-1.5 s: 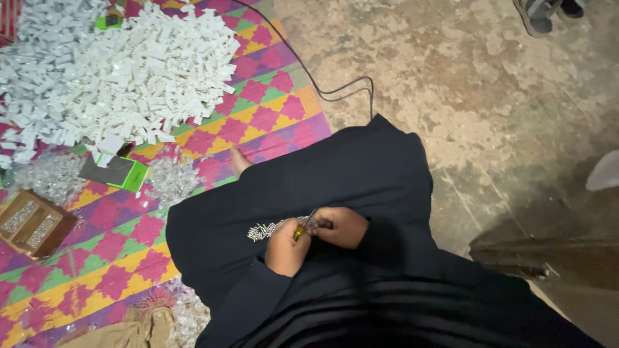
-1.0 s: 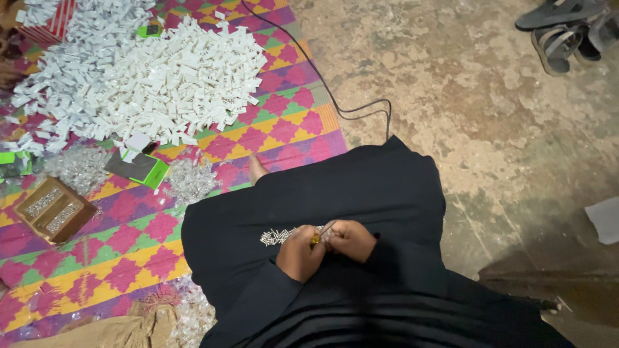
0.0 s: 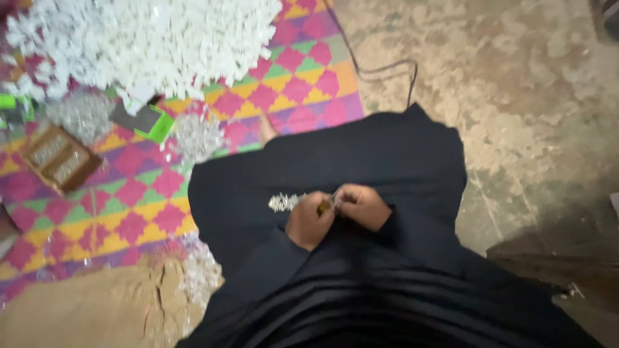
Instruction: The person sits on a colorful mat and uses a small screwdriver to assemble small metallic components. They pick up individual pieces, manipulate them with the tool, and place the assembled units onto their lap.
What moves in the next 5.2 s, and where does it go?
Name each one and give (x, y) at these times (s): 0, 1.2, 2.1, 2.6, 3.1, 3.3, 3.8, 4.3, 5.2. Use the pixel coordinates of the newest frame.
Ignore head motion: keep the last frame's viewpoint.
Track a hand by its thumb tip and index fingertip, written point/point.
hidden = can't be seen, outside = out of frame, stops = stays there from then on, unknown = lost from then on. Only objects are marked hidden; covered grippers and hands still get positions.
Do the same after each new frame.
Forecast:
small yellow-handled screwdriver: (327, 204) (329, 204) (317, 189) (320, 196) (321, 200) (321, 200) (316, 199) (318, 199) (181, 193)
left hand: (332, 202)/(329, 200) (330, 207)/(334, 200) (320, 196)/(316, 193) (326, 203)/(326, 200) (324, 206)/(321, 201) (319, 202)/(315, 202) (320, 202)/(317, 198) (323, 204)/(319, 202) (186, 193)/(181, 193)

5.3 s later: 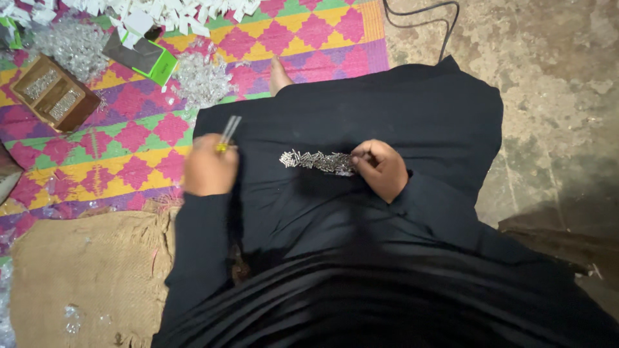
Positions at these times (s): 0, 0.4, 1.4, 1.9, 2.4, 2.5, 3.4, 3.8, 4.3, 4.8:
small yellow-handled screwdriver: (225, 141) (341, 156) (334, 150) (338, 159) (334, 151) (332, 151) (342, 159) stops
small clear plastic and metal component: hidden hidden (347, 157) (351, 161) (349, 158) (349, 158) (354, 159) (365, 145) (352, 153) (356, 151)
left hand: (229, 148)/(224, 145) (341, 158)/(339, 153) (344, 155)/(340, 155) (350, 163)/(351, 155) (344, 159)/(340, 159) (342, 158)/(340, 157) (347, 163)/(342, 157) (346, 166)/(348, 158) (342, 168)/(342, 167) (347, 164)/(341, 155)
right hand: (356, 159)/(355, 155) (375, 152)/(383, 133) (353, 159)/(351, 159) (356, 160)/(354, 162) (358, 155)/(356, 158) (355, 159)/(349, 156) (360, 153)/(355, 155) (373, 138)/(365, 144) (353, 151)/(353, 147) (351, 154)/(351, 140)

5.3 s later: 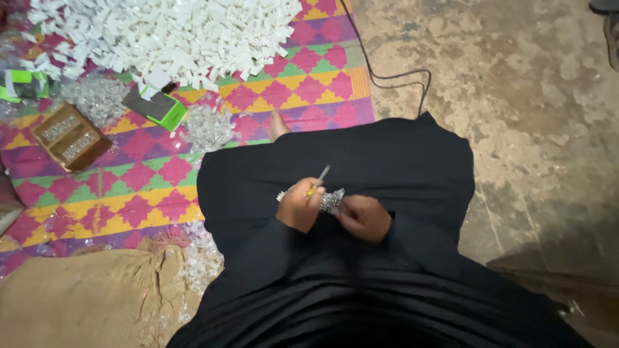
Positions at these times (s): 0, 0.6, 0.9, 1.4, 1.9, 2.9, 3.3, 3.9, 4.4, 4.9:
small yellow-handled screwdriver: (314, 187) (330, 196) (333, 197) (327, 193) (329, 197) (327, 193) (325, 192) (208, 169) (335, 188) (330, 192)
left hand: (320, 188)/(319, 183) (335, 200)/(332, 197) (329, 199)/(327, 197) (321, 193)/(319, 194) (333, 198)/(332, 196) (331, 198)/(332, 200) (334, 200)/(333, 197) (214, 175)/(206, 171) (337, 192)/(330, 193) (337, 197)/(337, 199)
right hand: (339, 217)/(340, 218) (342, 204)/(341, 206) (343, 204)/(344, 208) (343, 208)/(349, 211) (344, 203)/(345, 203) (342, 207)/(339, 205) (342, 206)/(342, 206) (366, 184)/(363, 185) (377, 181)/(367, 186) (346, 202)/(345, 198)

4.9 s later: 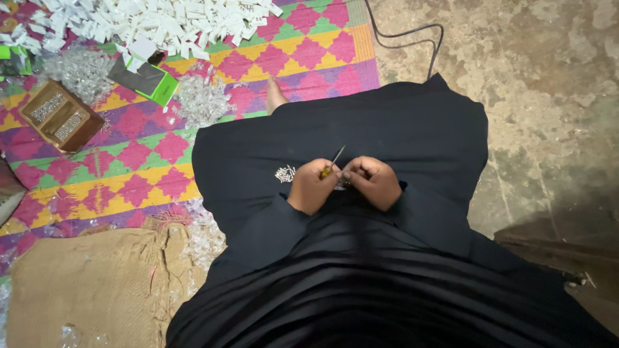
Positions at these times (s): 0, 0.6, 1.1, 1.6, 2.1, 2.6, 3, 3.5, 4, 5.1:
small yellow-handled screwdriver: (330, 166) (329, 165) (332, 169) (339, 174) (340, 175) (337, 175) (340, 169) (330, 175) (331, 172) (332, 179)
small clear plastic and metal component: (343, 175) (343, 176) (343, 175) (359, 160) (356, 165) (344, 168) (348, 165) (341, 179) stops
right hand: (347, 176)/(346, 171) (347, 175)/(345, 175) (346, 177)/(340, 168) (362, 157)/(357, 159) (359, 158)/(355, 158) (345, 169)/(343, 169) (348, 168)/(345, 174) (342, 188)/(343, 186) (345, 184)/(344, 185) (344, 179)/(341, 178)

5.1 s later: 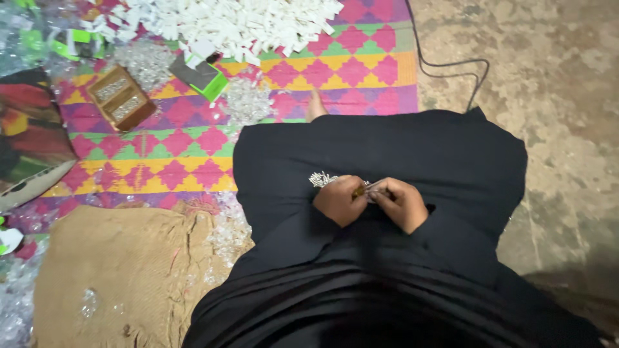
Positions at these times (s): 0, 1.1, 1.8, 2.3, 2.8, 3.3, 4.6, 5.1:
small yellow-handled screwdriver: (363, 190) (366, 189) (354, 189) (352, 179) (354, 181) (363, 190) (364, 197) (370, 184)
small clear plastic and metal component: hidden hidden hidden (360, 185) (371, 188) (372, 190) (373, 195) (382, 172)
right hand: (373, 192)/(371, 191) (393, 183)/(393, 181) (389, 184)/(390, 182) (390, 184)/(389, 181) (378, 188)/(376, 193) (379, 189)/(373, 195) (376, 196)/(371, 195) (391, 171)/(384, 177)

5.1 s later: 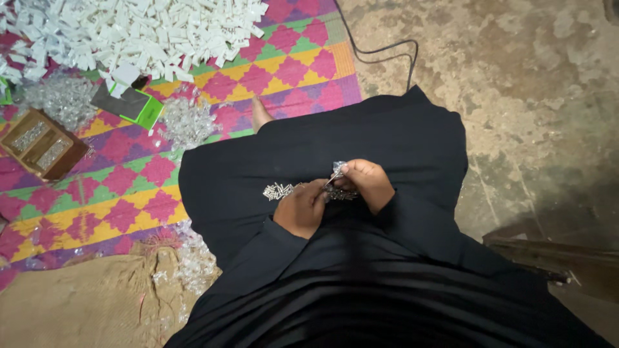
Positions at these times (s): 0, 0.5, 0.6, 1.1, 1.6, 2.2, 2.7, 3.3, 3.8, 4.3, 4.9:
small yellow-handled screwdriver: (326, 185) (325, 185) (326, 185) (321, 186) (306, 172) (315, 184) (316, 187) (315, 181) (300, 178) (305, 182) (318, 187)
small clear plastic and metal component: (339, 169) (337, 172) (336, 173) (332, 177) (326, 195) (325, 189) (325, 188) (324, 187) (331, 186) (321, 188) (327, 188)
left hand: (325, 193)/(329, 182) (322, 190)/(327, 186) (322, 191)/(325, 189) (323, 185)/(318, 181) (304, 173)/(303, 171) (320, 192)/(317, 193) (319, 189)/(316, 185) (308, 184)/(305, 184) (307, 184)/(302, 183) (314, 189)/(313, 189) (326, 195)/(323, 193)
right hand: (346, 167)/(341, 174) (340, 173)/(336, 171) (337, 175)/(335, 172) (334, 176)/(329, 181) (329, 198)/(331, 198) (326, 197)/(334, 200) (331, 186)/(329, 191) (329, 191)/(330, 197) (333, 189)/(334, 188) (335, 182)/(330, 184) (328, 191)/(323, 186)

